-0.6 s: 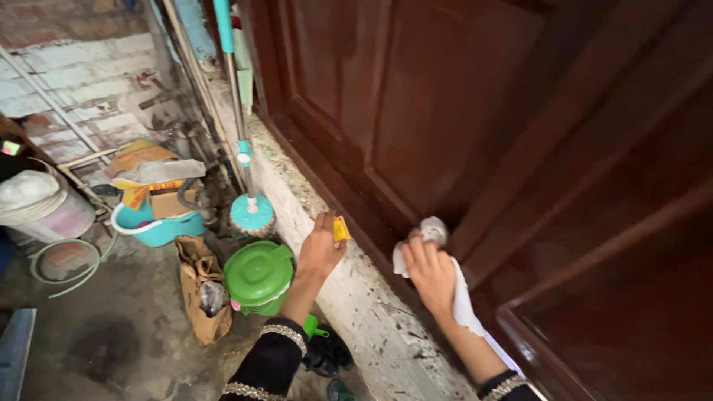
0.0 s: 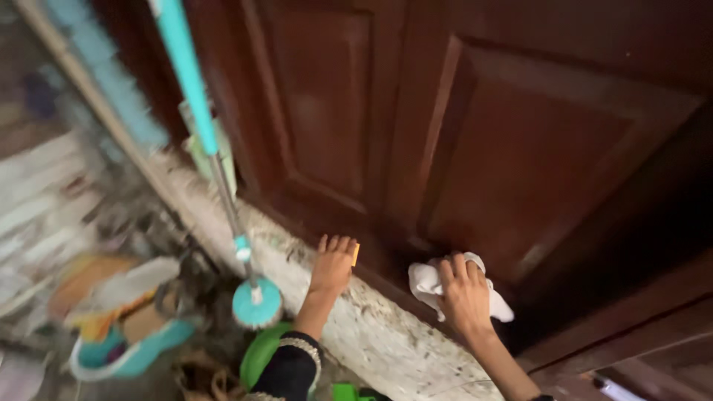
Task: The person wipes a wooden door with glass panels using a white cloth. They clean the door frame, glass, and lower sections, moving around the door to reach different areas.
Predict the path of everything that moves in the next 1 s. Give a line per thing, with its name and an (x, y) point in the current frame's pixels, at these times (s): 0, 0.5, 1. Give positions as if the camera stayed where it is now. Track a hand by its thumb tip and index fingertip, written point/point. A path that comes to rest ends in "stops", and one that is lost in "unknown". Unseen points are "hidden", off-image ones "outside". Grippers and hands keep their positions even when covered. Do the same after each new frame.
white cloth: (446, 285) (519, 229) (622, 149)
left hand: (348, 263)/(353, 239) (383, 199)/(395, 175) (536, 59)/outside
right hand: (443, 295)/(442, 263) (504, 232)/(535, 216) (616, 112)/(674, 82)

